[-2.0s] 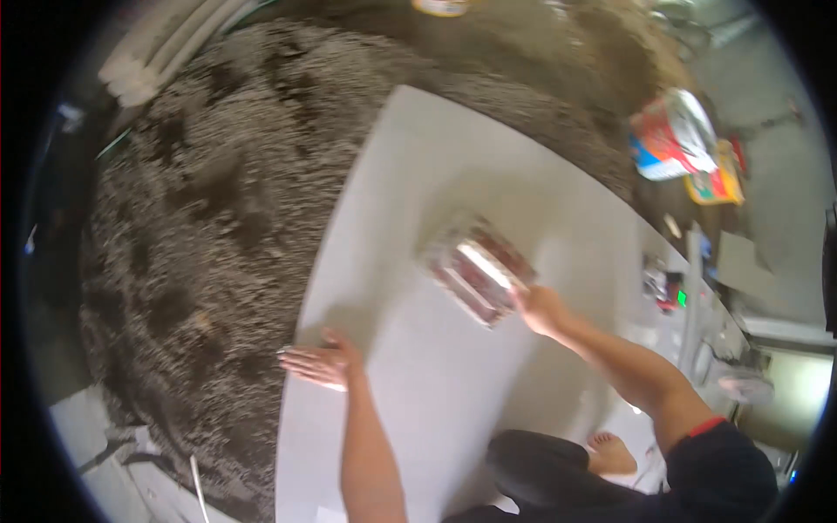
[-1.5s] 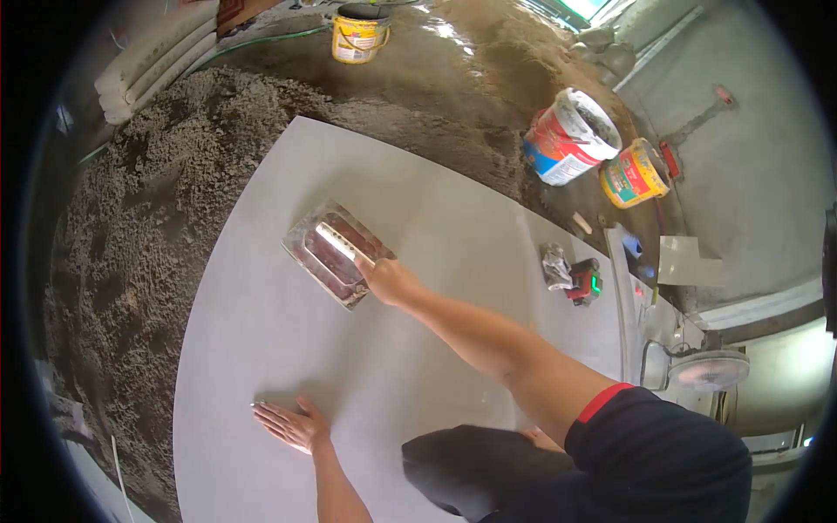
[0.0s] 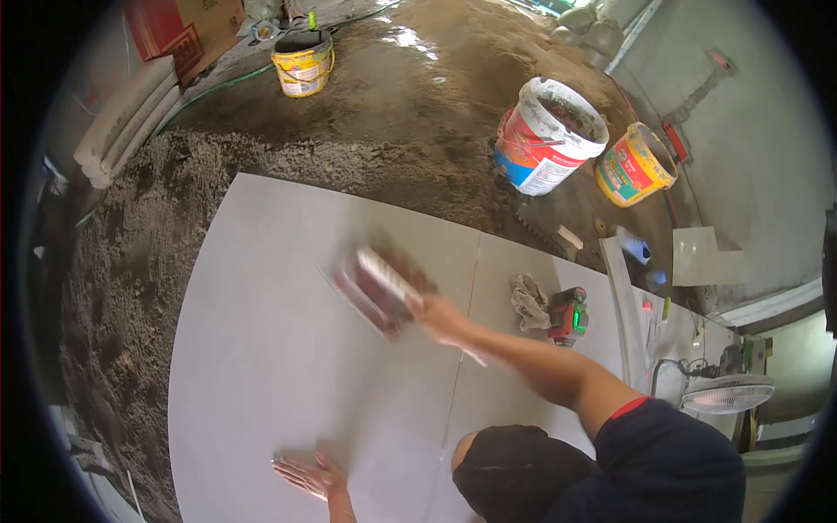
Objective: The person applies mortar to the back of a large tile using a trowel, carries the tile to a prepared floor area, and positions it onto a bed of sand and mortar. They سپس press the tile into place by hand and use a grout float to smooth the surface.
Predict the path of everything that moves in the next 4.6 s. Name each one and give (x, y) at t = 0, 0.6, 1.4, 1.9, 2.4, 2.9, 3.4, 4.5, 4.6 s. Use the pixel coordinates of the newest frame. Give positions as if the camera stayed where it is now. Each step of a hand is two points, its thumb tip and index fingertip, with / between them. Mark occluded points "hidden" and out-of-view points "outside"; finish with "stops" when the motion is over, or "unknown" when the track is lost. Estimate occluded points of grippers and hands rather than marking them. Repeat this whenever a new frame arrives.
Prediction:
rectangular tile float with white handle: (382, 284) (379, 299) (278, 347) (342, 414) (107, 448) outside outside (173, 522) (124, 484)
left hand: (313, 452)/(279, 461) outside outside outside outside outside outside outside outside
right hand: (406, 289)/(418, 306) (405, 304)/(423, 309) (325, 360)/(340, 335) (363, 408)/(388, 394) (173, 456)/(189, 429) outside outside outside outside/(206, 519)

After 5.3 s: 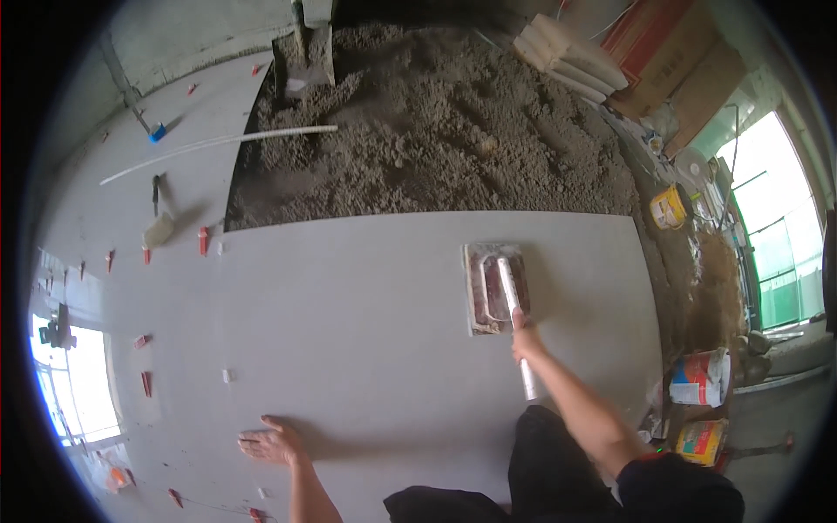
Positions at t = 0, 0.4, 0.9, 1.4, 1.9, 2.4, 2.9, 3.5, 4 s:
rectangular tile float with white handle: (496, 288) (517, 166) (333, 180) (286, 213) (285, 241) (303, 282) (333, 368) (480, 408) (451, 458)
right hand: (519, 299)/(516, 325) (550, 251)/(536, 278) (404, 262)/(409, 292) (364, 272)/(381, 305) (371, 299)/(390, 332) (392, 331)/(411, 359) (367, 374)/(398, 388) (556, 414)/(557, 423) (497, 453)/(514, 454)

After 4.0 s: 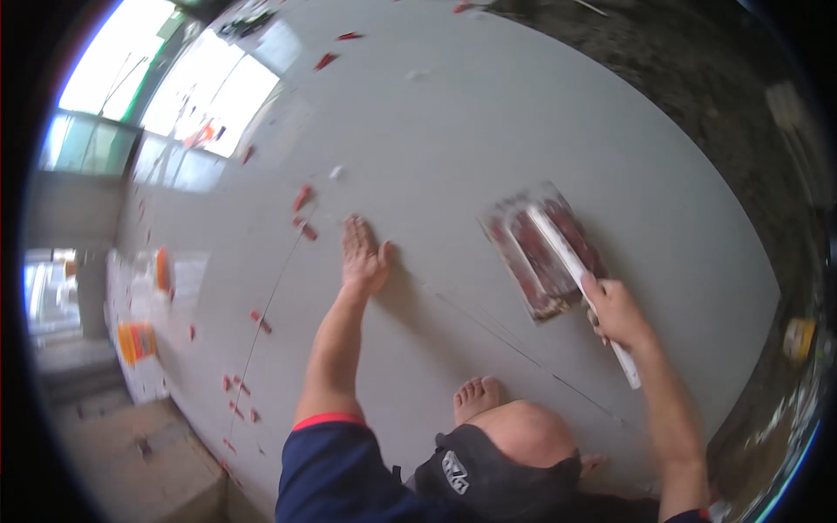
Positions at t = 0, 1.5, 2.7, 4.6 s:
rectangular tile float with white handle: (544, 251) (767, 320) (752, 369) (810, 311)
right hand: (589, 283)/(594, 313) (764, 381)/(738, 393) (732, 400)/(714, 409) (797, 347)/(782, 349)

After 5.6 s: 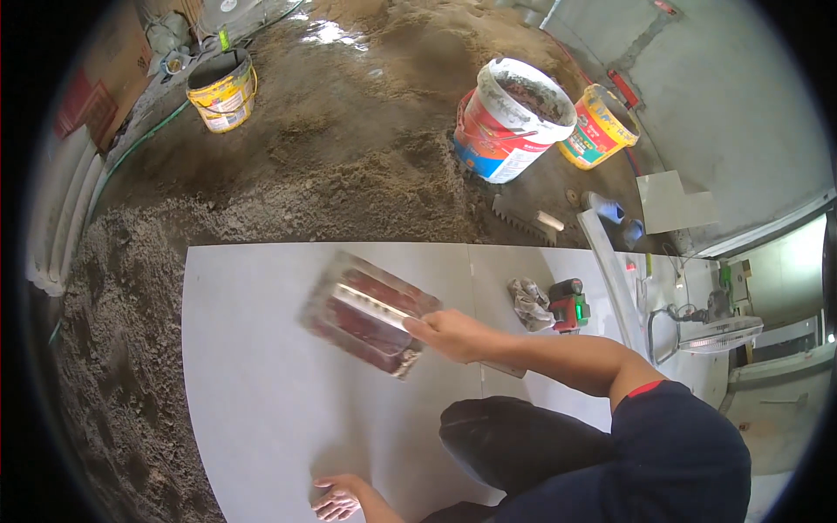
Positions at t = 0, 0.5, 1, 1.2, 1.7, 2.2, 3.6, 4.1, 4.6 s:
rectangular tile float with white handle: (370, 311) (273, 352) (237, 434) (152, 473) (265, 450) (322, 508) outside outside outside
left hand: (319, 467)/(304, 487) (321, 479)/(318, 508) (323, 476)/(318, 506) (323, 474)/(318, 504) (339, 483)/(317, 504) outside outside unknown
right hand: (413, 324)/(432, 344) (303, 352)/(337, 360) (237, 423)/(253, 405) (175, 451)/(212, 440) (277, 443)/(299, 422) (362, 506)/(384, 471) outside outside outside

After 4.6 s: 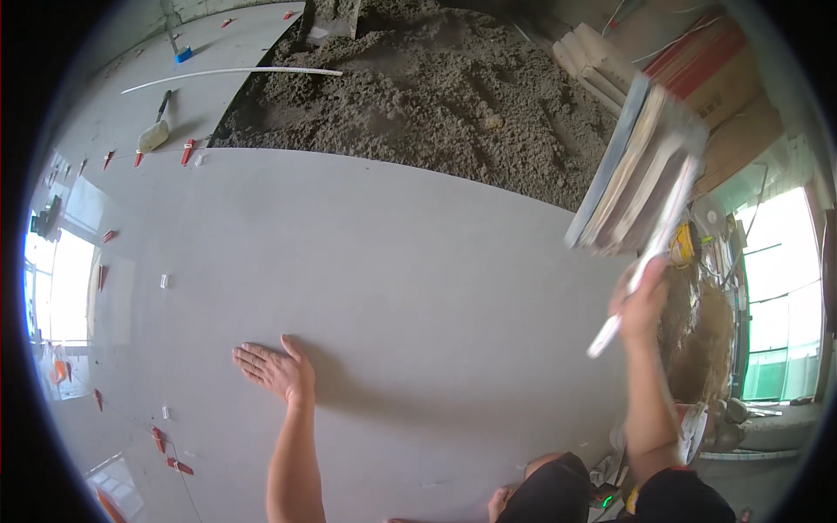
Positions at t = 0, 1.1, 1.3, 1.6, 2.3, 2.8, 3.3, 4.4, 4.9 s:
rectangular tile float with white handle: (641, 173) (547, 109) (406, 246) (409, 97) (394, 292) (488, 52) (268, 165) (259, 178) (297, 307)
right hand: (642, 269)/(616, 282) (580, 197)/(564, 225) (431, 249)/(445, 279) (469, 167)/(465, 204) (422, 307)/(441, 337) (561, 164)/(546, 213) (328, 153)/(347, 193) (312, 167)/(331, 206) (334, 329)/(358, 337)

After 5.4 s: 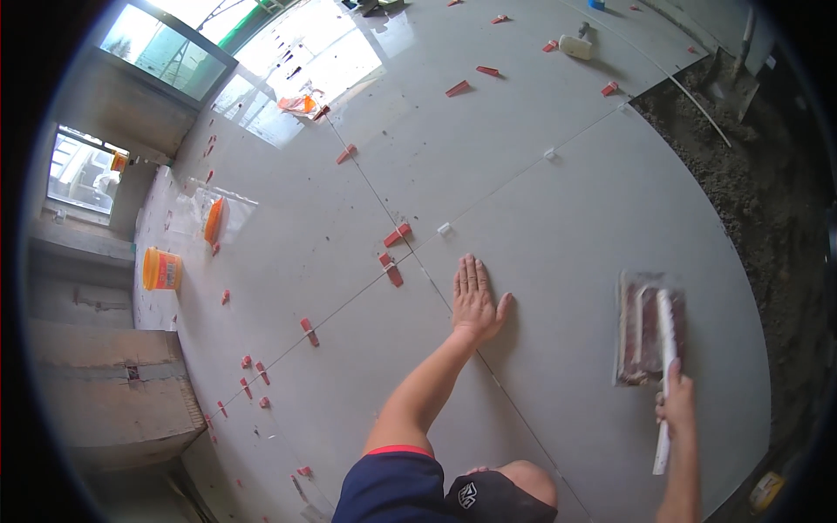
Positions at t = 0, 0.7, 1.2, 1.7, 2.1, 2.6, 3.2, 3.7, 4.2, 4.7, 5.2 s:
rectangular tile float with white handle: (650, 328) (612, 227) (591, 229) (600, 258) (679, 351) (641, 451) (636, 458) (657, 476) (677, 502) (676, 499) (664, 476)
left hand: (507, 292)/(475, 262) (493, 289)/(459, 268) unknown
right hand: (679, 364)/(667, 389) (660, 305)/(649, 335) (657, 268)/(645, 305) (628, 289)/(628, 318) (701, 381)/(685, 404) (641, 486)/(633, 492) (634, 490)/(620, 501) (647, 506)/(626, 516) (670, 516)/(643, 521) (662, 510)/(637, 516) (643, 496)/(636, 492)

